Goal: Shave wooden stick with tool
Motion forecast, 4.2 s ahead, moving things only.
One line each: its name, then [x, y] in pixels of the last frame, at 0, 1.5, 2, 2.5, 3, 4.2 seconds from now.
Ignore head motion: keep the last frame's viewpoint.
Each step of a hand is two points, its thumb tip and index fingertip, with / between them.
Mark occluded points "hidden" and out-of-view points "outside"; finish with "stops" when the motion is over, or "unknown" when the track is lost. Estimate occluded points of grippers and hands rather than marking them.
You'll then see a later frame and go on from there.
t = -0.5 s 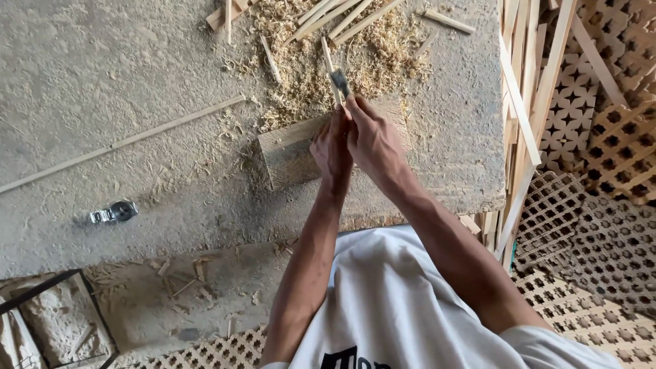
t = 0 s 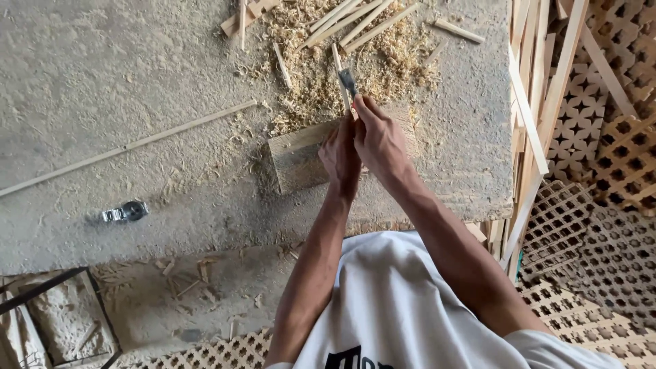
red-handled chisel: [355, 97] [356, 100] [348, 76] [389, 90] [410, 93] [410, 93]
short thin wooden stick: [341, 82] [343, 82] [344, 83] [345, 88] [331, 162] hidden
left hand: [358, 122]/[352, 112] [358, 123]/[350, 112] [361, 123]/[354, 119] [354, 122]/[352, 121] [317, 203]/[317, 196] [200, 136]/[191, 120]
right hand: [360, 123]/[351, 96] [361, 127]/[352, 101] [355, 98]/[347, 76] [394, 102]/[385, 85] [436, 177]/[435, 157] [388, 182]/[385, 146]

